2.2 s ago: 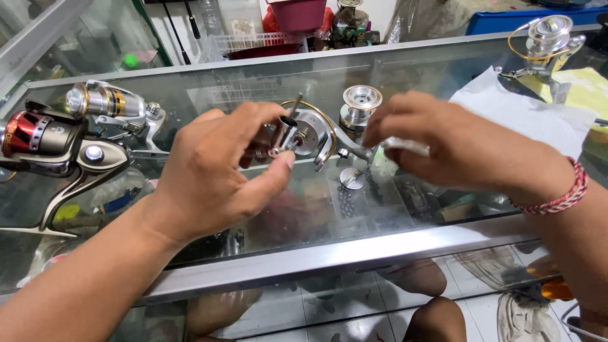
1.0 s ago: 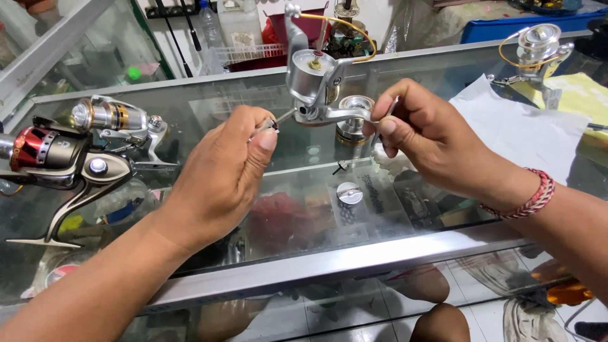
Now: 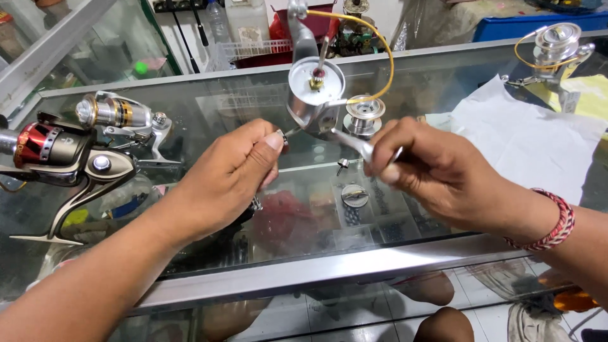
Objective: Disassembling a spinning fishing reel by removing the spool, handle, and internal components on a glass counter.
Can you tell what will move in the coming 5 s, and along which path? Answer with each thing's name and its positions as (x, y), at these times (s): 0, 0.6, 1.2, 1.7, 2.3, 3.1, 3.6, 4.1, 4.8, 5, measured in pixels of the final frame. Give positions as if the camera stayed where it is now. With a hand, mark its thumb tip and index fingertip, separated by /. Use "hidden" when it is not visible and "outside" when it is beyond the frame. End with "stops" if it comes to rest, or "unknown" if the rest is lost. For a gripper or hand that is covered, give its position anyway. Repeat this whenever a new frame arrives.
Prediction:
silver spinning reel body with gold bail: (316, 95) (325, 121) (314, 129) (289, 138) (310, 147) (310, 143) (321, 149) (318, 146) stops
chrome crank handle with black knob: (257, 201) (255, 212) (275, 165) (241, 233) (258, 214) (265, 219) (272, 223) stops
small dark red shaft washer: (318, 74) (317, 92) (316, 108) hidden hidden (302, 109) (311, 113) stops
left hand: (278, 138)/(267, 170) (288, 148)/(270, 179) (316, 169)/(305, 185) (302, 140)/(277, 110) (314, 128)/(309, 127) (311, 123)/(309, 124) (318, 125)/(321, 116) (313, 123)/(318, 104) (316, 126)/(316, 113) (314, 126)/(312, 106)
right hand: (381, 174)/(374, 174) (372, 193)/(363, 197) (351, 226)/(346, 226) (379, 155)/(353, 155) (355, 164)/(340, 153) (346, 167)/(350, 152) (342, 169)/(350, 151) (342, 172)/(349, 153) (341, 163)/(351, 165) (343, 165)/(352, 167)

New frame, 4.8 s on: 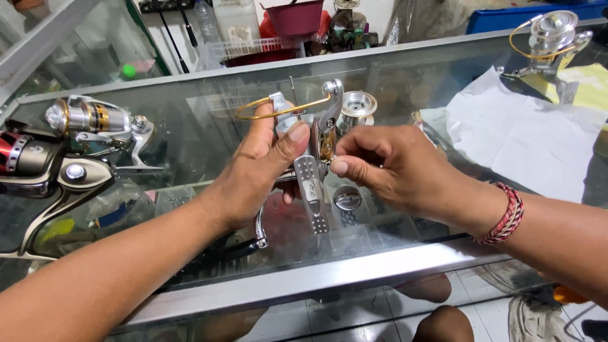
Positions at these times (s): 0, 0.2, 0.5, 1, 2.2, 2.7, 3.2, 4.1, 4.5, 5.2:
left hand: (303, 128)/(305, 114) (302, 128)/(300, 106) (304, 130)/(309, 107) (303, 128)/(309, 107) (302, 129)/(305, 102) (301, 131)/(302, 99) (301, 130)/(298, 96) (299, 134)/(276, 93) (301, 132)/(293, 93) (302, 132)/(275, 93)
right hand: (333, 166)/(344, 168) (335, 169)/(345, 170) (335, 183)/(359, 182) (339, 181)/(345, 162) (337, 175)/(341, 110) (338, 171)/(341, 117) (337, 175)/(341, 107) (357, 177)/(342, 111) (363, 176)/(343, 102) (369, 169)/(345, 89)

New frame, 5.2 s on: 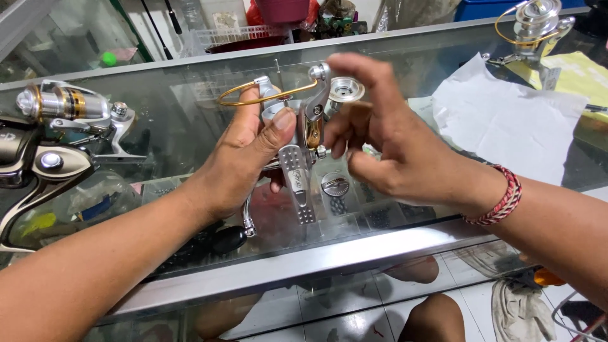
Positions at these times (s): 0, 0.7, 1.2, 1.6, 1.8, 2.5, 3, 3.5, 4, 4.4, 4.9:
chrome crank handle with black knob: (247, 221) (247, 222) (247, 222) (246, 223) (246, 222) (247, 221) (239, 216) (232, 213) (234, 212) (238, 215) (239, 218)
left hand: (287, 115)/(260, 77) (288, 118)/(272, 79) (288, 118)/(255, 79) (287, 120)/(284, 87) (290, 119)/(292, 90) (291, 118)/(277, 77) (291, 121)/(289, 85) (294, 118)/(304, 104) (288, 115)/(298, 110) (291, 119)/(303, 102) (294, 122)/(299, 106)
right hand: (355, 153)/(330, 70) (355, 165)/(322, 72) (360, 150)/(335, 56) (356, 166)/(328, 61) (358, 160)/(330, 57) (349, 160)/(336, 53) (405, 129)/(401, 108) unknown

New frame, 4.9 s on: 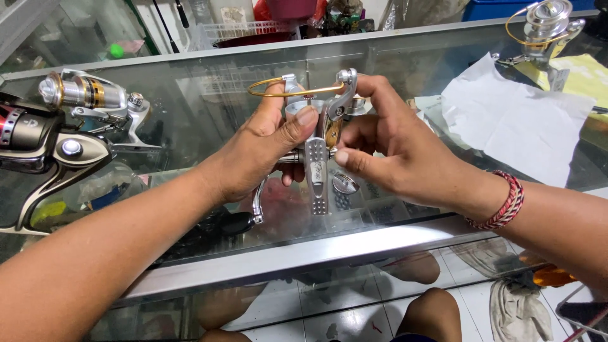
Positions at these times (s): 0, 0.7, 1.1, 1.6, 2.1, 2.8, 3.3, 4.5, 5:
left hand: (314, 115)/(316, 101) (316, 117)/(317, 104) (317, 119)/(313, 108) (320, 122)/(314, 110) (321, 123)/(316, 110) stops

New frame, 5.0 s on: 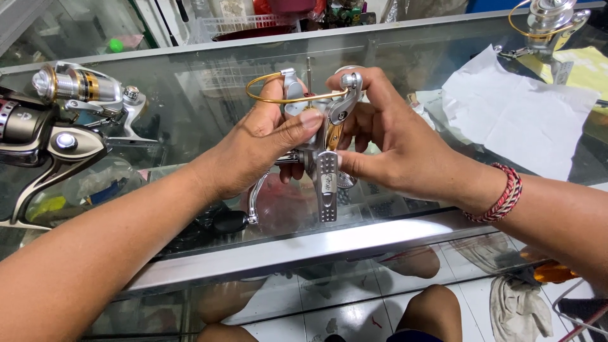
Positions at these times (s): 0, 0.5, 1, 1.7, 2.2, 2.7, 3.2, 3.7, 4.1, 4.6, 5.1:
right hand: (329, 158)/(328, 94) (329, 156)/(327, 95) (330, 155)/(328, 97) (330, 157)/(327, 97) (327, 159)/(327, 98) (330, 157)/(330, 93) (329, 158)/(328, 94) (330, 157)/(328, 96) (330, 156)/(329, 91) (333, 153)/(337, 132) (328, 155)/(340, 164)

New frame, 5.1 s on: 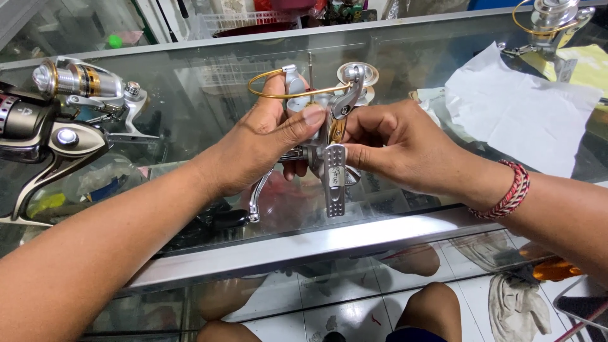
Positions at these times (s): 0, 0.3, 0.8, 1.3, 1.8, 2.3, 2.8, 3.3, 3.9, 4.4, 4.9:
silver spinning reel body with gold bail: (327, 125) (327, 126) (281, 143) (270, 143) (283, 147) (301, 147) (294, 142) (286, 137) (279, 132) (279, 126) (267, 124)
chrome crank handle with black knob: (254, 203) (251, 202) (181, 189) (172, 187) (196, 150) (161, 131) (161, 99) (159, 94) (154, 93) (145, 96) (129, 98)
small dark red shaft washer: (311, 90) (312, 90) (291, 108) (291, 127) (314, 132) (312, 138) (311, 144) (303, 136) (310, 135) (316, 134) (327, 124)
left hand: (319, 116)/(313, 99) (320, 119)/(313, 98) (288, 144)/(296, 112) (284, 170)/(286, 105) (296, 133)/(296, 107) (285, 176)/(307, 108) (282, 178)/(296, 113) (276, 157)/(283, 111) (270, 147)/(265, 116) (265, 151)/(260, 111) (256, 148)/(246, 111)
right hand: (331, 152)/(343, 161) (332, 152)/(348, 163) (351, 140)/(347, 134) (333, 183)/(321, 154) (327, 184)/(337, 178) (325, 196)/(332, 174) (392, 109)/(393, 97) (379, 151)/(374, 128) (306, 144)/(305, 135) (317, 142)/(308, 132) (325, 133)/(321, 129)

